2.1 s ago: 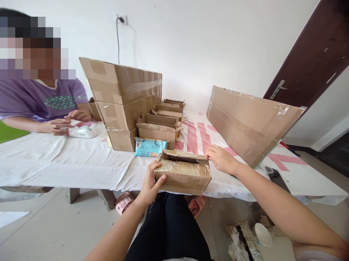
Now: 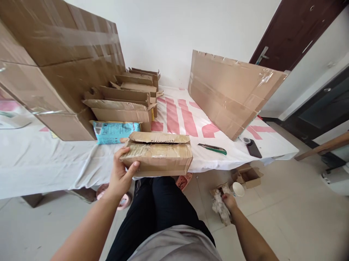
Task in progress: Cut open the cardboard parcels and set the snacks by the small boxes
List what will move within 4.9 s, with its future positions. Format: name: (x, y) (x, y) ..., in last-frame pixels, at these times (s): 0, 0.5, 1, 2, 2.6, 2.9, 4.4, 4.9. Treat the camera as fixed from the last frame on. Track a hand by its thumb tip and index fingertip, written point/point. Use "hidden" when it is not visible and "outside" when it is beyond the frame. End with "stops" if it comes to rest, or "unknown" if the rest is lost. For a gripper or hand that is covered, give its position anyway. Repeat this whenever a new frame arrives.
small cardboard box with side tabs: (158, 155) (161, 157) (162, 158) (160, 162) (163, 157) (166, 155) (168, 157) (168, 154)
left hand: (137, 161)/(128, 148) (136, 161)/(129, 150) (137, 152)/(137, 151) (140, 155)/(138, 151) (141, 173)/(152, 159) (144, 176)/(153, 156) (144, 169)/(155, 133) (142, 170)/(152, 131)

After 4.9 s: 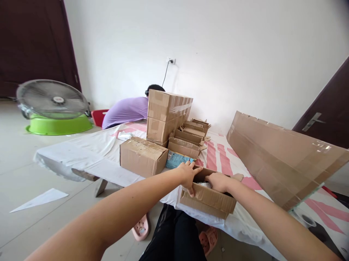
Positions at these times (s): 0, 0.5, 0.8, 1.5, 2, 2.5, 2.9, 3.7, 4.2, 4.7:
small cardboard box with side tabs: (208, 194) (192, 181) (193, 181) (193, 181) (194, 178) (185, 171) (186, 163) (190, 149) stops
small green and white carton: hidden (211, 163) (211, 151) (216, 149) (219, 169) (218, 173) (217, 176) (208, 175) (209, 181) (193, 163)
left hand: (190, 201)/(202, 168) (185, 184)/(193, 154) (203, 159)/(205, 142) (198, 143)/(197, 135) (198, 216)/(203, 208) (183, 194)/(183, 187) (183, 176)/(182, 176) (190, 160)/(188, 157) (206, 191)/(212, 178) (190, 166)/(195, 160)
right hand: (208, 189)/(206, 186) (222, 167)/(216, 161) (217, 156)/(214, 148) (214, 153)/(218, 148) (216, 178)/(214, 180) unknown

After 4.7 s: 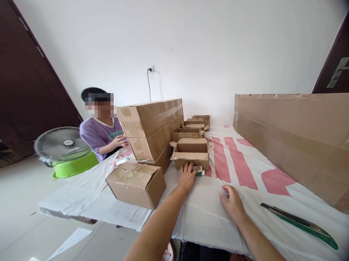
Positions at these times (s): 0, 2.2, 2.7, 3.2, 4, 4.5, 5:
taped cardboard parcel: (136, 184) (183, 200) (213, 208) stops
small green and white carton: (197, 171) (187, 170) stops
green utility knife: (300, 225) (300, 225) (300, 225) (279, 220) (223, 186) (188, 196) (255, 196)
left hand: (195, 176)/(200, 166) (155, 195)/(158, 191) (168, 200)/(178, 210) unknown

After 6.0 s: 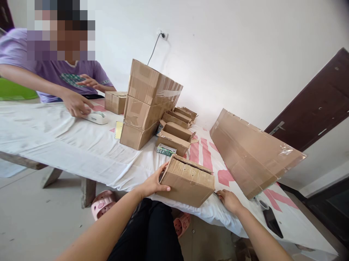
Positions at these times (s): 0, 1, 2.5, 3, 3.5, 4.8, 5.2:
green utility knife: (225, 197) hidden (236, 205) stops
right hand: (221, 195)/(217, 195) (210, 184)/(213, 177) (212, 179)/(211, 179) (206, 194)/(207, 197) (200, 193)/(202, 179) (203, 188)/(201, 183) (199, 186)/(200, 184)

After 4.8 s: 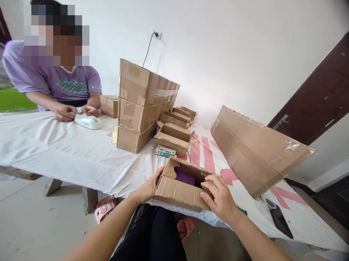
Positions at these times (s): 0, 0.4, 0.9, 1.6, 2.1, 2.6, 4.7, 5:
purple soft packet: (185, 178) (185, 178) (185, 178) (185, 178) (185, 178) (185, 178) (190, 181) (194, 178)
left hand: (171, 193)/(169, 163) (169, 194)/(168, 164) (168, 192)/(168, 165) (159, 180)/(165, 165) (185, 180)/(178, 177) (155, 175)/(163, 166) (187, 176)/(186, 175) (192, 168)/(191, 167)
right hand: (203, 191)/(200, 185) (199, 188)/(200, 186) (216, 177)/(212, 170) (206, 194)/(206, 166) unknown

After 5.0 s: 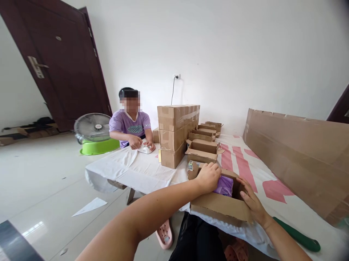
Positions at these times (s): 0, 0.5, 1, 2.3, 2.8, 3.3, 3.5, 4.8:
taped cardboard parcel: (219, 196) (218, 192) (218, 192) (201, 174) (200, 169) (198, 165) stops
purple soft packet: (222, 186) (221, 167) (220, 151) (216, 203) (200, 186) (201, 185) (198, 185) (196, 184)
left hand: (219, 176)/(219, 176) (216, 154)/(214, 158) (216, 153)/(212, 140) (178, 174)/(183, 170) unknown
right hand: (240, 190)/(236, 178) (234, 177)/(232, 162) (220, 156)/(228, 145) (219, 206)/(218, 190) (201, 195)/(209, 180) (203, 194)/(213, 182) (205, 195)/(211, 182) (202, 195)/(209, 187)

